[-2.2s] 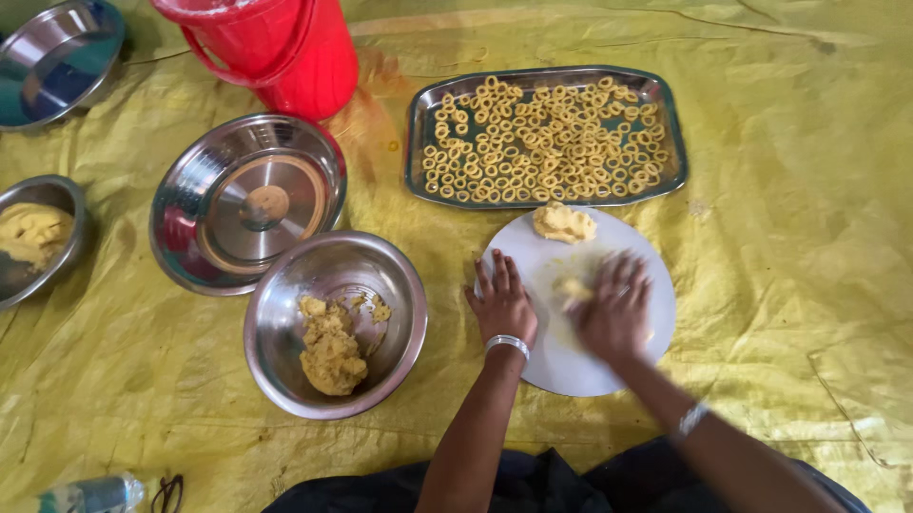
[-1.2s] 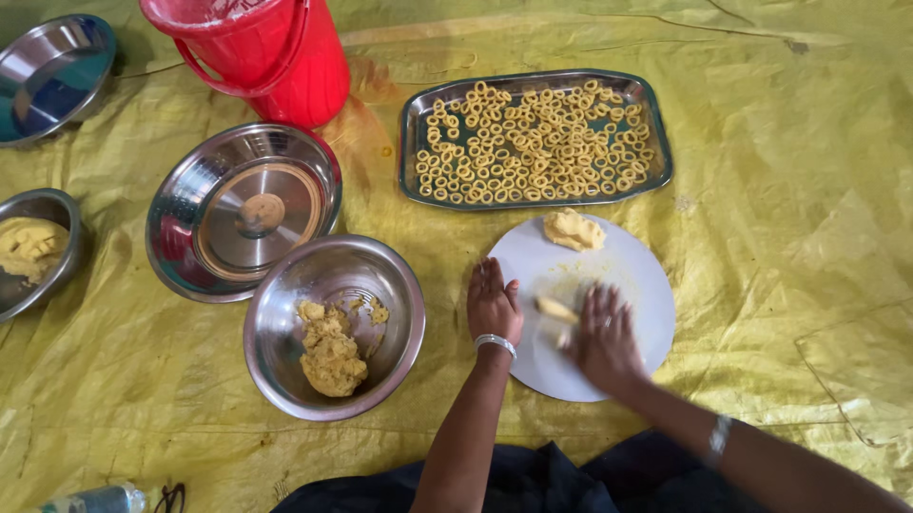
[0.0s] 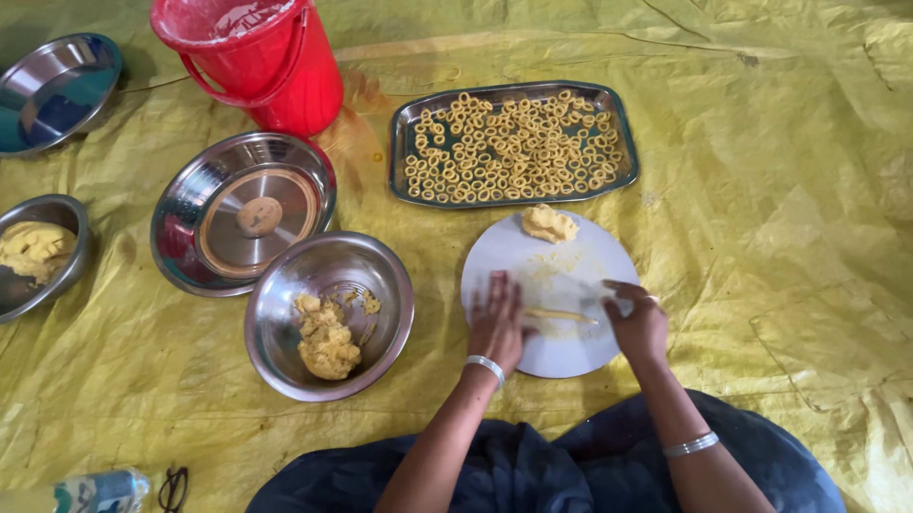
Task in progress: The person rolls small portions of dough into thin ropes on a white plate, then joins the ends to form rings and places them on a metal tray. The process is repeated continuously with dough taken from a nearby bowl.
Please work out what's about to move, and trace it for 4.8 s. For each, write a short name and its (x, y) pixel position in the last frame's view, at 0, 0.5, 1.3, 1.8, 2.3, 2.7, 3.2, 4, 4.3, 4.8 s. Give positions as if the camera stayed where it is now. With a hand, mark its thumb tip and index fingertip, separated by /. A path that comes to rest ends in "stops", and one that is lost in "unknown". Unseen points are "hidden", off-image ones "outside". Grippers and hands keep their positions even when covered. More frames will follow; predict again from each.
thin yellow dough rope: (551, 313) (536, 299) (562, 292) (563, 303) (553, 268) (558, 277) (571, 310) (567, 299) (548, 269) (553, 280)
left hand: (537, 329)/(516, 285) (611, 316)/(596, 259) (599, 327)/(573, 271) (580, 360)/(560, 296) (564, 285)/(530, 235) (559, 293)/(534, 244) (587, 368)/(568, 307) (563, 309)/(530, 264) (538, 239)/(504, 198) (548, 279)/(515, 236)
right hand: (606, 304)/(610, 287) (689, 264)/(696, 250) (674, 259)/(680, 246) (672, 262)/(676, 250) (667, 264)/(672, 253) (663, 264)/(667, 254) (660, 268)/(663, 255) stops

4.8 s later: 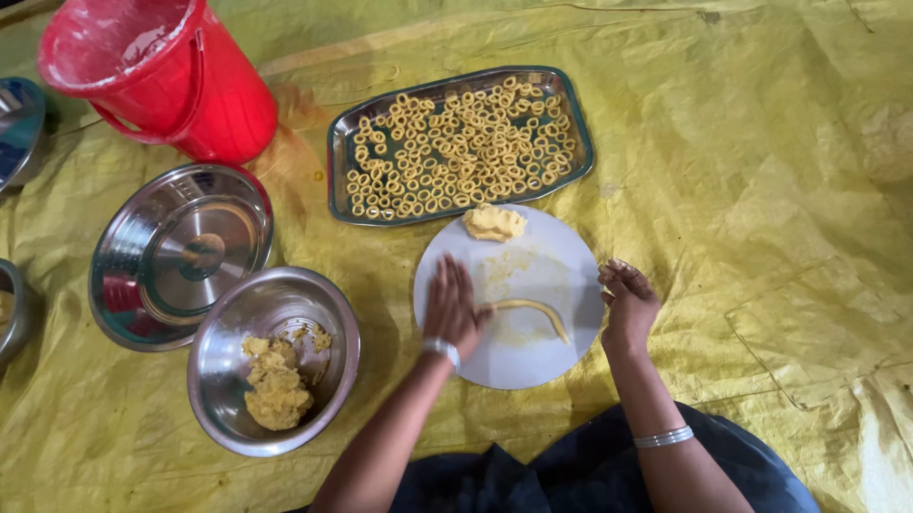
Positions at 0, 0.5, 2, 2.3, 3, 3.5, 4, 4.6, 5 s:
thin yellow dough rope: (502, 304) (511, 327) (503, 302) (522, 293) (493, 306) (498, 319) (503, 318) (493, 294) (498, 295)
left hand: (497, 304)/(457, 261) (525, 387)/(494, 320) (443, 316)/(435, 310) (522, 298)/(516, 270) (553, 326)/(547, 271) (594, 358)/(580, 293) (599, 347)/(578, 285) (578, 300)/(544, 247) (579, 308)/(546, 258)

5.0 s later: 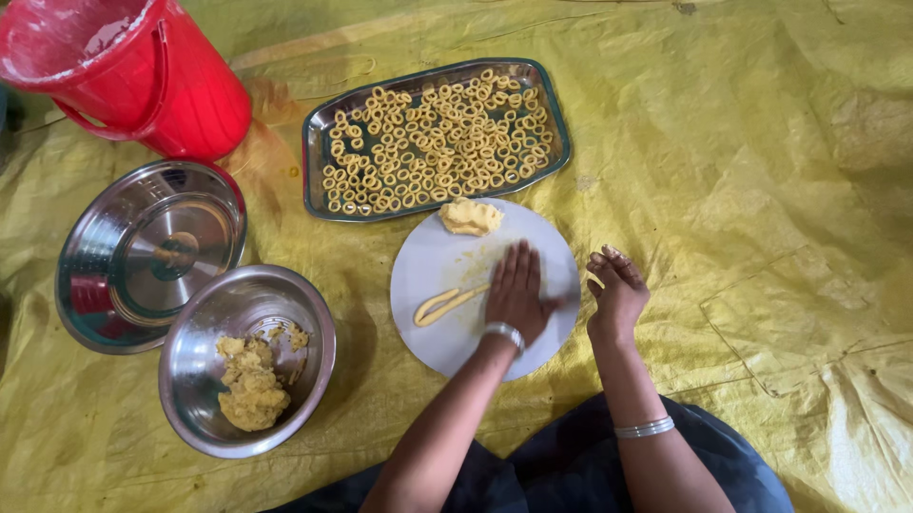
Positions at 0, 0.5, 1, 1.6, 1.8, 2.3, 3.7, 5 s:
thin yellow dough rope: (482, 289) (488, 300) (493, 297) (497, 297) (534, 317) (533, 312) (515, 301) (518, 277)
left hand: (564, 301)/(531, 251) (570, 347)/(532, 290) (567, 304)/(541, 250) (575, 290)/(545, 242) (575, 334)/(545, 279) (561, 323)/(544, 265) (528, 311)/(517, 257) (562, 301)/(548, 245)

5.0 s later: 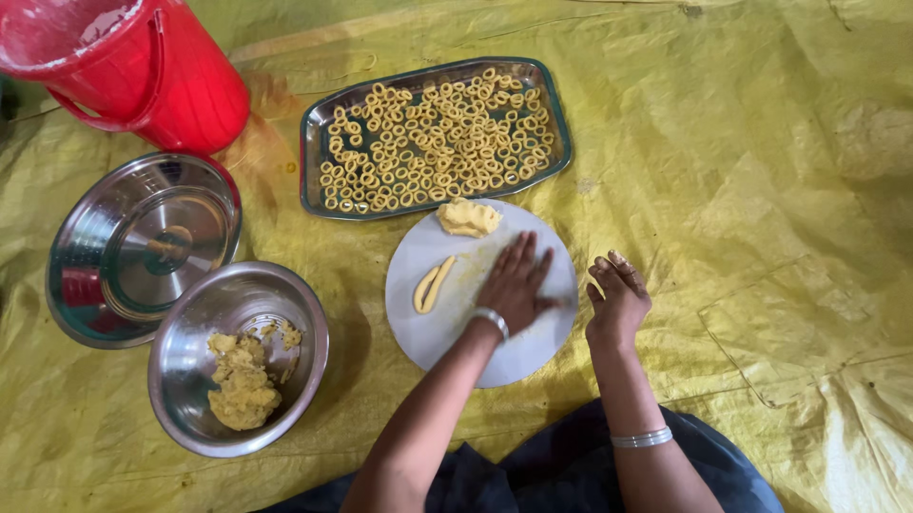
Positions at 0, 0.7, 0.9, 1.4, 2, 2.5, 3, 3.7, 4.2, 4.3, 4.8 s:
thin yellow dough rope: (519, 278) (517, 296) (528, 315) (527, 309) (526, 305) (516, 306) (516, 288) (514, 304) (511, 291) (515, 304) (509, 289)
left hand: (563, 302)/(550, 247) (528, 321)/(493, 276) (541, 365)/(504, 312) (548, 363)/(509, 309) (557, 362)/(528, 302) (546, 376)/(521, 318) (569, 329)/(540, 280) (581, 357)/(557, 300) (556, 321)/(526, 275) (557, 360)/(529, 302) (539, 326)/(505, 279)

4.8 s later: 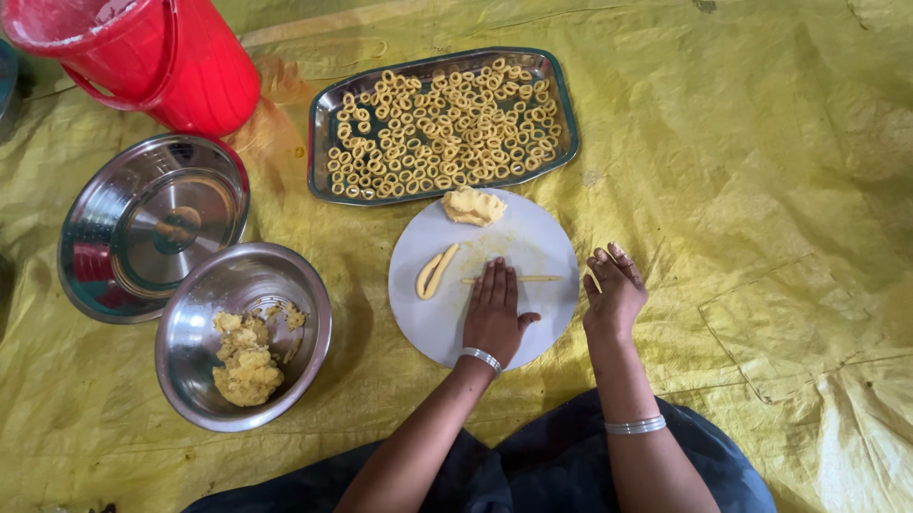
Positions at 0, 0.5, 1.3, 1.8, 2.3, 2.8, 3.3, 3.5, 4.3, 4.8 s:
thin yellow dough rope: (511, 278) (512, 285) (507, 286) (518, 296) (504, 303) (499, 300) (506, 303) (503, 285) (505, 303) (499, 311)
left hand: (540, 316)/(507, 268) (530, 323)/(500, 275) (516, 328)/(484, 279) (471, 346)/(447, 308) (449, 326)/(448, 303) (420, 322)/(417, 287) (430, 323)/(415, 284) (439, 327)/(409, 279) (446, 331)/(411, 282) (445, 333)/(410, 285)
right hand: (604, 263)/(611, 247) (601, 263)/(609, 249) (598, 263)/(605, 248) (485, 343)/(510, 291) (467, 358)/(486, 302) (470, 362)/(494, 303) (485, 355)/(523, 302) (490, 321)/(516, 268) (472, 355)/(507, 297) (453, 374)/(472, 316)

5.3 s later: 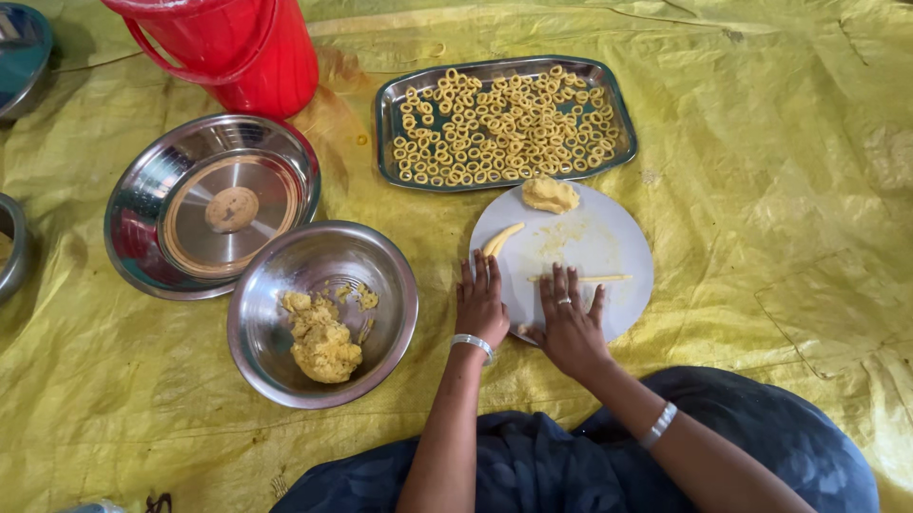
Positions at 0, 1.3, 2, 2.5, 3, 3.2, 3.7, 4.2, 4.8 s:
thin yellow dough rope: (578, 278) (582, 286) (575, 280) (574, 284) (576, 285) (572, 273) (573, 289) (563, 287) (543, 283)
left hand: (500, 301)/(490, 255) (494, 286)/(483, 246) (495, 284)/(481, 242) (493, 284)/(481, 244) (495, 284)/(483, 242) (496, 284)/(486, 243) (502, 278)/(498, 241) (561, 301)/(574, 309) (543, 278)/(532, 256)
right hand: (525, 329)/(546, 277) (576, 332)/(606, 280) (570, 318)/(591, 270) (574, 341)/(587, 286) (557, 342)/(574, 287) (551, 312)/(569, 261) (630, 285)/(629, 272) (591, 293)/(593, 286) (568, 307)/(558, 306)

